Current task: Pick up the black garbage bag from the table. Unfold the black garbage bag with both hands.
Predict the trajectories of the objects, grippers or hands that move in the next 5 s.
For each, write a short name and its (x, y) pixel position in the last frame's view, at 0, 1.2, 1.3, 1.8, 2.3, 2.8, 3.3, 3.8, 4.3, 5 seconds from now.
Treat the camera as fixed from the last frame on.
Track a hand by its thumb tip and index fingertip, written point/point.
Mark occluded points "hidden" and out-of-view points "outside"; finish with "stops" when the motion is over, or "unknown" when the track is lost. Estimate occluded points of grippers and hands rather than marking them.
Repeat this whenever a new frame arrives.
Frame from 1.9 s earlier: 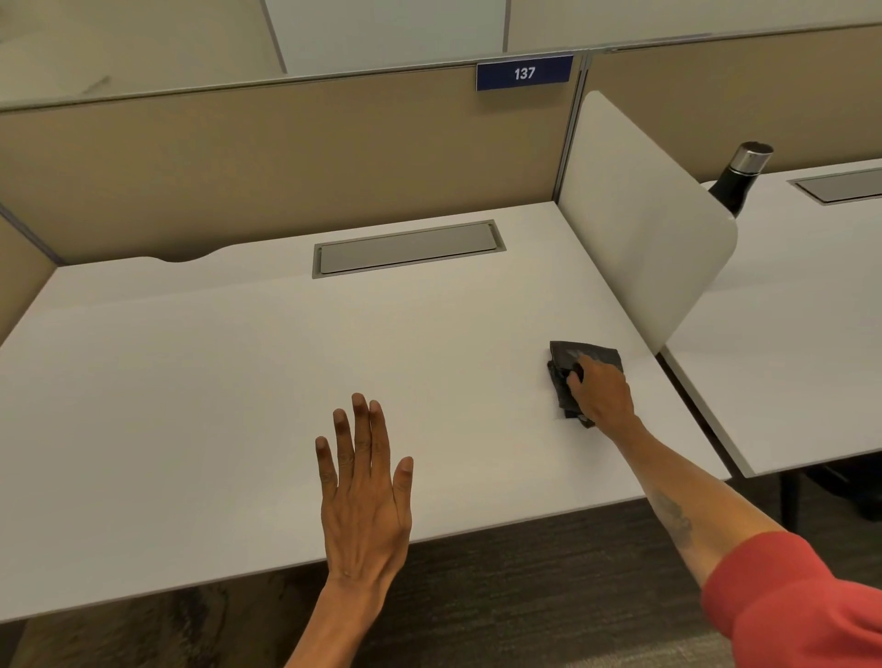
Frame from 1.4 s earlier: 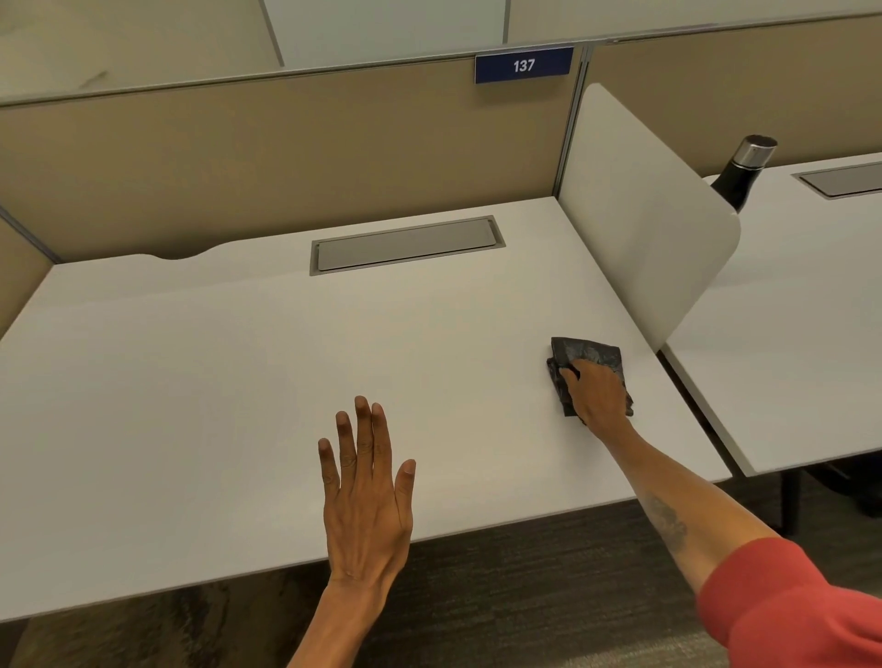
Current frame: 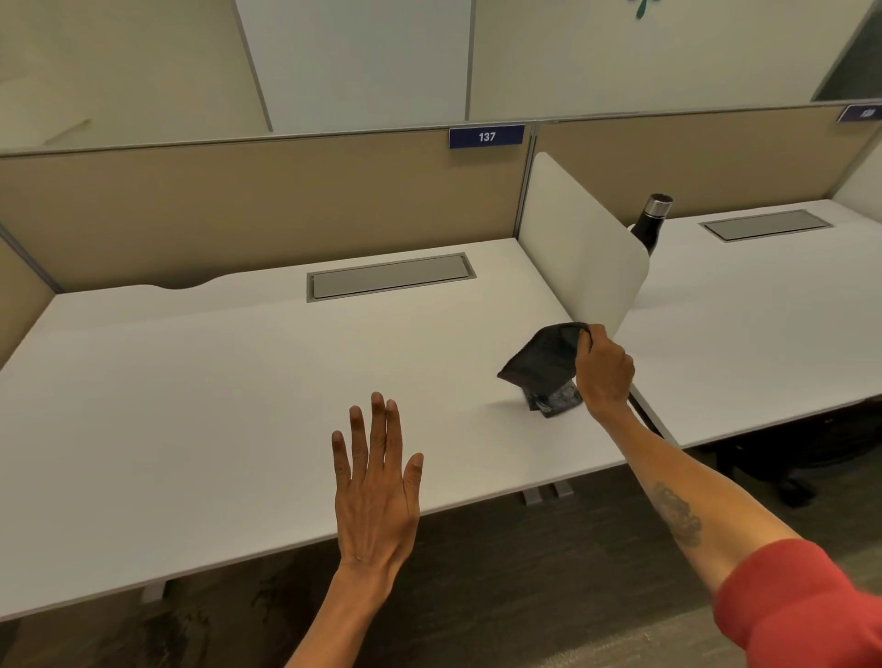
black garbage bag: (543, 361) outside outside outside outside outside outside outside outside outside
left hand: (414, 454)/(383, 405) outside outside outside outside outside outside outside outside outside
right hand: (591, 334)/(590, 341) (398, 630)/(420, 624) outside/(388, 665) outside outside outside outside outside outside outside

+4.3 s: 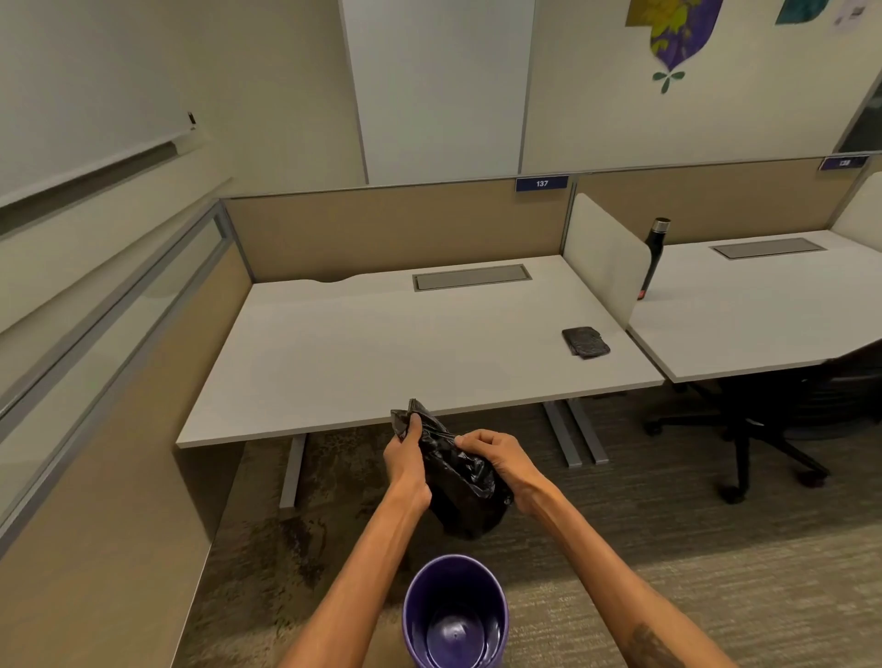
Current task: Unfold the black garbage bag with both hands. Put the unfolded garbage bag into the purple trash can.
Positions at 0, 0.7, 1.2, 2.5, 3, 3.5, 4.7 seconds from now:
black garbage bag: (460, 478) (468, 475) (461, 467) (468, 430) (459, 477) (465, 524) (458, 584)
left hand: (421, 418)/(429, 427) (390, 481)/(400, 478) (406, 487)/(393, 431) (367, 468)/(364, 411) (372, 493)/(369, 483) (372, 544)/(377, 523) (435, 604)/(412, 557)
right hand: (456, 441)/(455, 452) (528, 418)/(517, 407) (519, 440)/(522, 437) (548, 456)/(556, 421) (556, 486)/(557, 463) (553, 531)/(550, 508) (496, 585)/(489, 543)

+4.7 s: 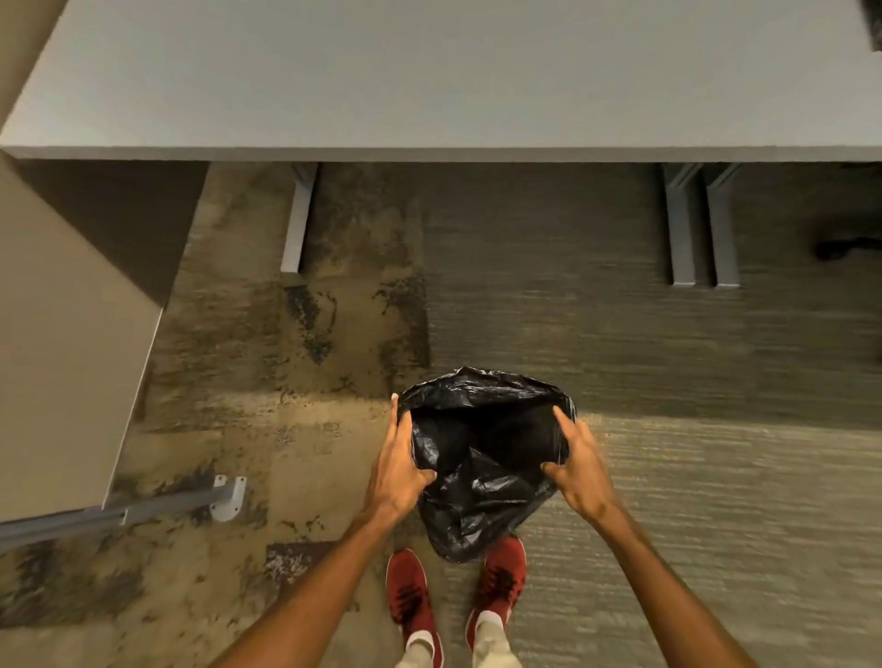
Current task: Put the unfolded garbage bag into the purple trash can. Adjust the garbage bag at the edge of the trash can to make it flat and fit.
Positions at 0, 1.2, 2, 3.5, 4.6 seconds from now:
left hand: (440, 475)/(415, 400) (423, 470)/(411, 435) (427, 516)/(411, 459) (403, 476)/(401, 457) (417, 435)/(410, 424)
right hand: (544, 469)/(548, 405) (529, 470)/(540, 438) (525, 503)/(536, 479) (539, 494)/(542, 467) (532, 450)/(542, 433)

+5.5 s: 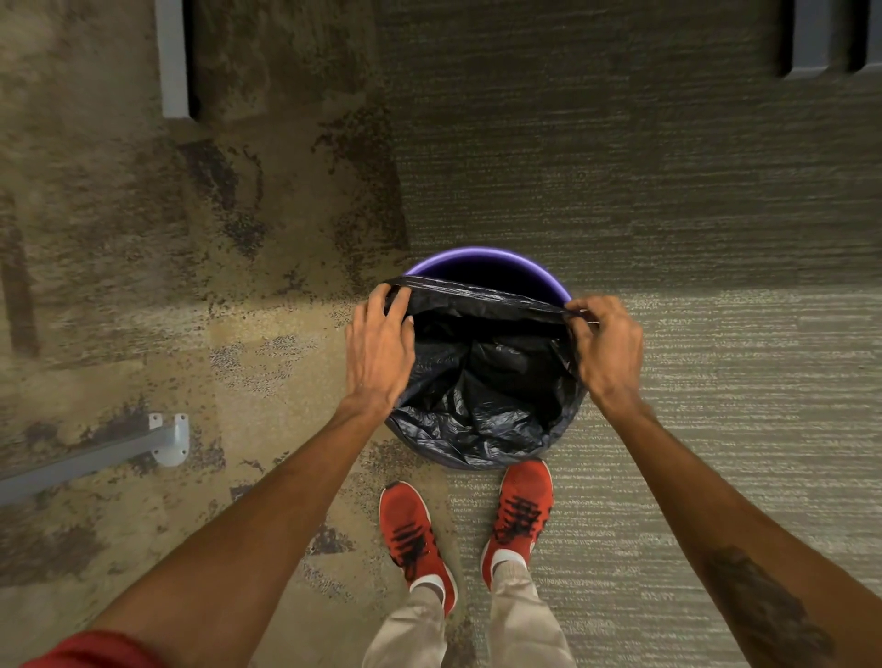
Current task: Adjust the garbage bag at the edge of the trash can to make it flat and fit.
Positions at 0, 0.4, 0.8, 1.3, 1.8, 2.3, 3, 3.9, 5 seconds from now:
left hand: (405, 321)/(399, 289) (421, 303)/(409, 269) (424, 310)/(415, 272) (433, 301)/(416, 264) (407, 282)/(422, 248) (434, 282)/(427, 267) (423, 255)/(426, 249) (421, 250)/(412, 260) (405, 286)/(396, 283)
right hand: (572, 317)/(569, 304) (576, 320)/(573, 310) (587, 303)/(579, 304) (578, 285)/(568, 277) (540, 283)/(533, 273) (548, 278)/(546, 279) (554, 255)/(550, 260) (532, 253)/(530, 260) (562, 256)/(549, 270)

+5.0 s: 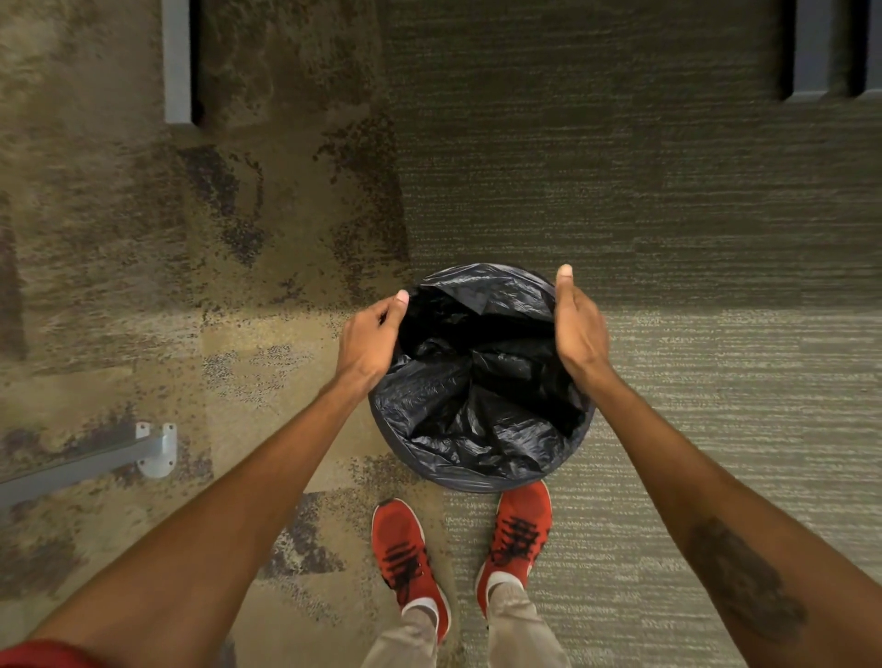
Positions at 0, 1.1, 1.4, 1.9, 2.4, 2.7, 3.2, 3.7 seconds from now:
black garbage bag: (481, 377) (486, 376) (482, 377) (481, 379) (446, 363) (341, 329) (214, 269) (204, 265)
purple trash can: (481, 377) (481, 377) (481, 377) (481, 380) (449, 364) (347, 329) (224, 269) (213, 265)
left hand: (406, 297)/(396, 294) (471, 459)/(465, 429) (477, 444)/(472, 413) (382, 426)/(359, 391) (345, 407)/(328, 380) (245, 386)/(227, 362) (149, 347)/(143, 325) (137, 337)/(128, 315)
right hand: (568, 271)/(553, 285) (473, 374)/(494, 362) (484, 372)/(486, 351) (576, 433)/(589, 412) (523, 420)/(543, 389) (420, 373)/(439, 338) (302, 298)/(320, 265) (290, 291)/(310, 258)

